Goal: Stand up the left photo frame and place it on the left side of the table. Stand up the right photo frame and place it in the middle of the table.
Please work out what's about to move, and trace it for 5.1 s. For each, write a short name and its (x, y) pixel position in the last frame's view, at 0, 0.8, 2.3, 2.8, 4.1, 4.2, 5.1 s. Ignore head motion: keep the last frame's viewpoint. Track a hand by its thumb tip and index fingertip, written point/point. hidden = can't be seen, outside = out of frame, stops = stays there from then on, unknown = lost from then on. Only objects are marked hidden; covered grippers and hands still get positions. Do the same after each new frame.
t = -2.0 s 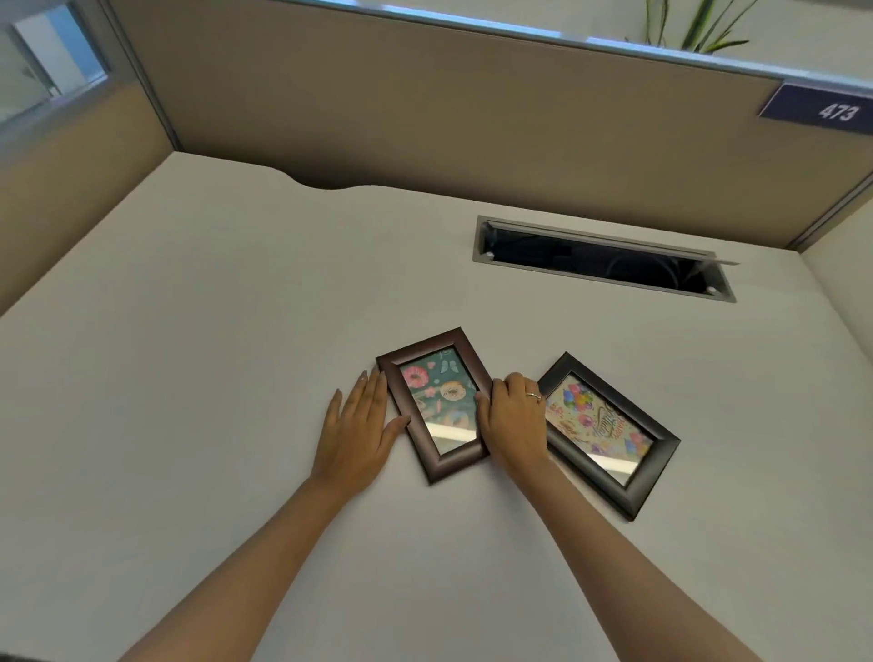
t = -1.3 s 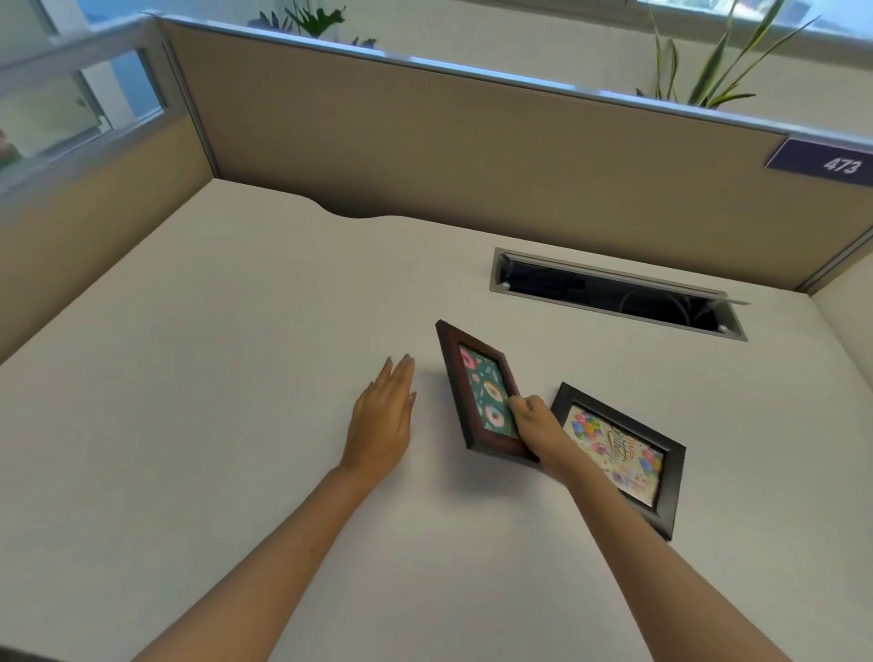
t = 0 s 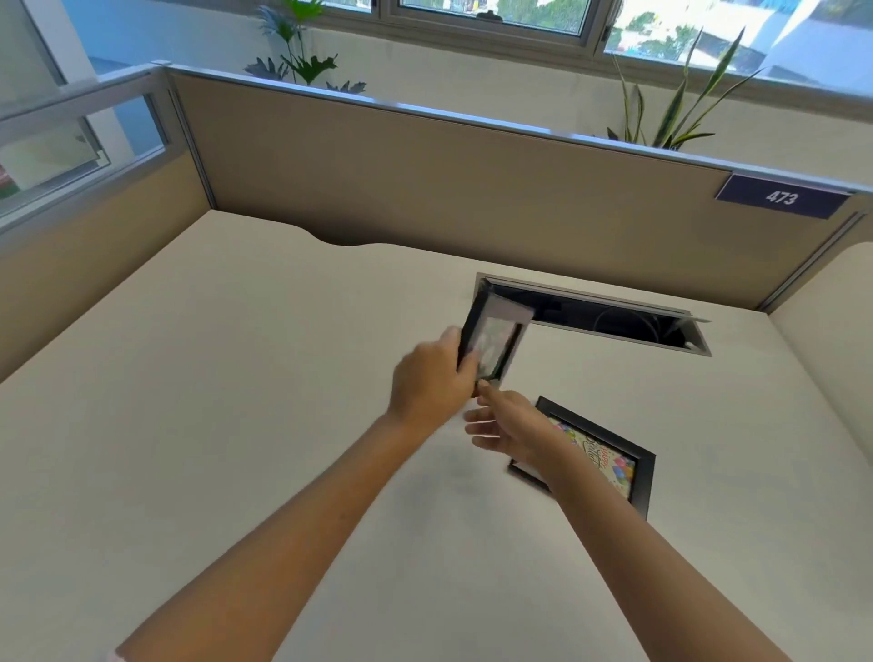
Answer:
brown photo frame with donut picture: (492, 345) (442, 376) stops
black photo frame with birthday picture: (591, 463) (591, 463) (580, 460) (606, 437) (624, 368) (618, 376) (596, 415)
left hand: (475, 345)/(460, 347) (449, 325)/(454, 310) (556, 484)/(526, 439) (546, 436)/(533, 403) (620, 320)/(615, 297) (633, 319)/(628, 292) (585, 366)/(586, 340)
right hand: (476, 383)/(467, 401) (457, 392)/(456, 372) (636, 466)/(645, 480) (655, 455)/(638, 471) (630, 406)/(625, 426) (662, 386)/(677, 376) (611, 408)/(606, 391)

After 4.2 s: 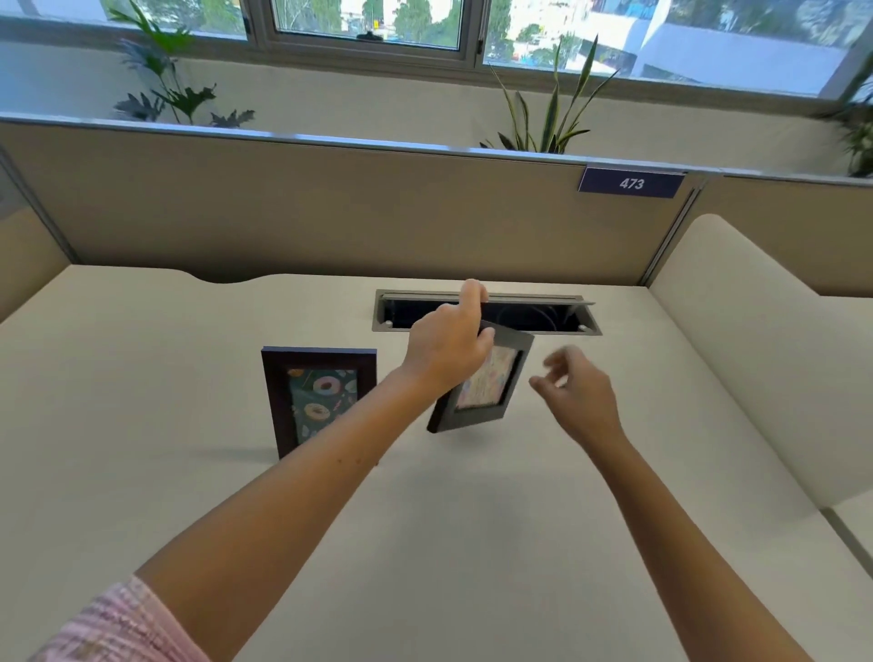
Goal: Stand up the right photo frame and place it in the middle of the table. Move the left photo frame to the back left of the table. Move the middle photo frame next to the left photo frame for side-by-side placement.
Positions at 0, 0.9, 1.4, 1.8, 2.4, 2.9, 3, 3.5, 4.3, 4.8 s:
brown photo frame with donut picture: (323, 405) (323, 405) (323, 405) (326, 411) (275, 377) (128, 356) (118, 342) (98, 298) (107, 293) (108, 293)
black photo frame with birthday picture: (484, 377) (485, 415) stops
left hand: (487, 320)/(479, 295) (460, 372)/(460, 346) (438, 377)/(436, 331) (318, 373)/(314, 347) (253, 326)/(253, 306) (91, 368)/(84, 333) (84, 380)/(83, 349) (74, 356)/(56, 317) (91, 363)/(53, 334) (168, 461)/(179, 439)
right hand: (532, 377)/(546, 365) (497, 406)/(494, 389) (505, 385)/(518, 372) (489, 341)/(498, 326) (298, 385)/(306, 357) (146, 356)/(150, 345) (130, 347)/(132, 335) (111, 297)/(116, 288) (127, 309)/(147, 297) (208, 459)/(239, 442)

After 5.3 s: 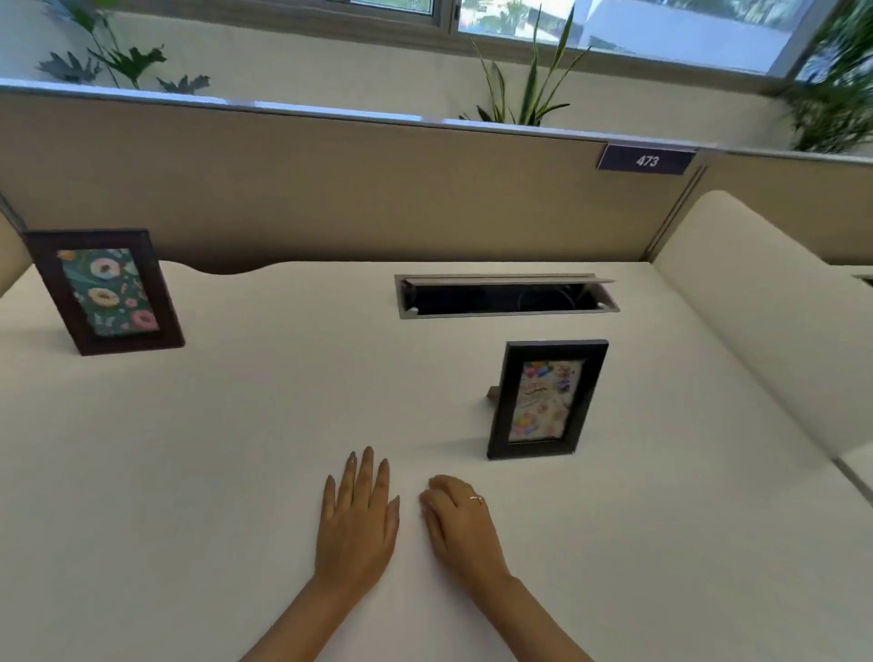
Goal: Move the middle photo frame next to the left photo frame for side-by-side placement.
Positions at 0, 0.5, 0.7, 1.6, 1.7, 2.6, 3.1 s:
black photo frame with birthday picture: (544, 400) (544, 400) (543, 399) (318, 364) (289, 352) (229, 288) (226, 289)
left hand: (392, 495)/(380, 475) (523, 425)/(487, 388) (525, 408)/(508, 381) (203, 445)/(202, 445) (169, 449)/(166, 448) (119, 356)/(67, 337) (111, 351)/(64, 335)
right hand: (427, 506)/(425, 504) (583, 398)/(591, 388) (560, 397)/(557, 381) (333, 367)/(331, 352) (301, 352)/(302, 339) (237, 285)/(238, 275) (234, 285)/(234, 275)

